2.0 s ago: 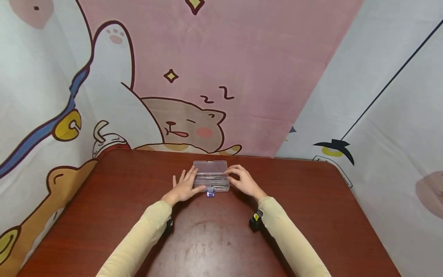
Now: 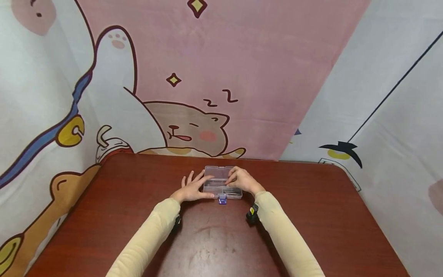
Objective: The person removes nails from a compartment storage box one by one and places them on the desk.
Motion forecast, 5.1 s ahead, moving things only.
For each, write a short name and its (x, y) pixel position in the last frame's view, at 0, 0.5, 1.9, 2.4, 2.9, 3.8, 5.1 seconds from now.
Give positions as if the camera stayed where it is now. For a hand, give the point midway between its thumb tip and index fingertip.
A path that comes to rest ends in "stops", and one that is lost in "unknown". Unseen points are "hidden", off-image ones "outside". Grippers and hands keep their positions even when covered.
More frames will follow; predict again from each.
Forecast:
thin metal nail: hidden hidden (235, 178) (247, 176) (258, 176) (274, 179) hidden
right hand: (231, 187) (231, 186) (241, 179) (251, 177) (263, 176) (279, 179) (274, 175)

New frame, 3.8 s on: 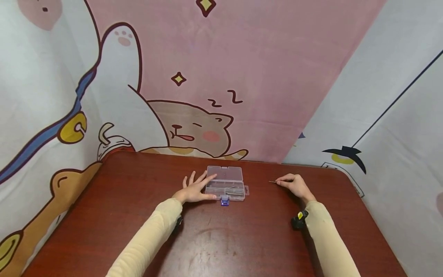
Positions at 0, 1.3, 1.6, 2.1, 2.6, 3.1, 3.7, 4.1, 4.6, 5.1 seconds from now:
right hand: (282, 182) (277, 178) (272, 180) (258, 183) (243, 185) (232, 183) (233, 186) stops

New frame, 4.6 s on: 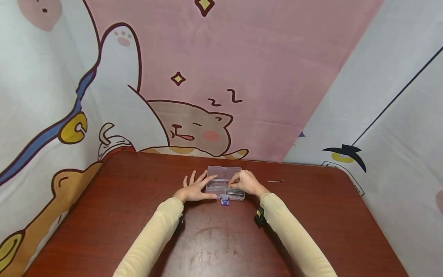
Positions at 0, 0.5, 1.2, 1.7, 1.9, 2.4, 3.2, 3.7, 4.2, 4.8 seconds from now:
thin metal nail: hidden hidden (230, 182) (233, 182) (237, 181) (247, 181) (270, 181) stops
right hand: (233, 187) (234, 187) (236, 183) (239, 183) (243, 182) (255, 182) (277, 181) (281, 182) (280, 182) (278, 179)

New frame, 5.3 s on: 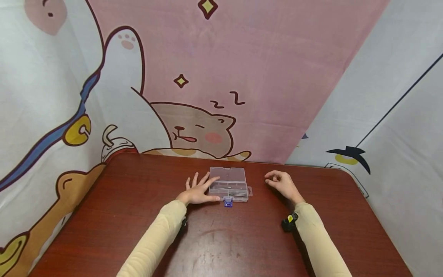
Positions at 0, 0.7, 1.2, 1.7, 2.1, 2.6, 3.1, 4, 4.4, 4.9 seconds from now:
right hand: (271, 180) (257, 179) (246, 180) (233, 186) (229, 188) (228, 188) (228, 189) (228, 189) (233, 189) (241, 185)

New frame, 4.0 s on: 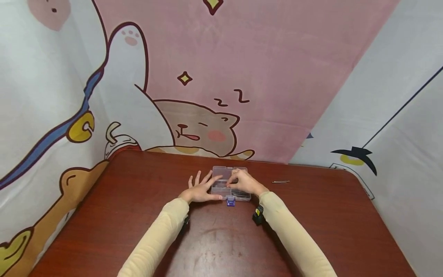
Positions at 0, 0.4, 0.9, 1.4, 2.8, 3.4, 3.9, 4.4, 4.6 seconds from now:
thin metal nail: hidden (231, 187) (237, 183) (247, 183) (276, 180) stops
right hand: (231, 188) (235, 188) (244, 184) (253, 185) (282, 181) (283, 181) (282, 181) (285, 178) (280, 180)

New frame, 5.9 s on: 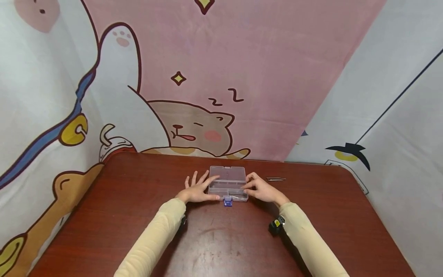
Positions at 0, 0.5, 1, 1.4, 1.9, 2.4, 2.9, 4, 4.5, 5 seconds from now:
thin metal nail: hidden hidden hidden (239, 191) (237, 185) (254, 186) (269, 185) (278, 181) stops
right hand: (248, 191) (248, 193) (246, 193) (246, 191) (247, 186) (264, 186) (279, 185) (290, 181) (289, 181) (284, 179)

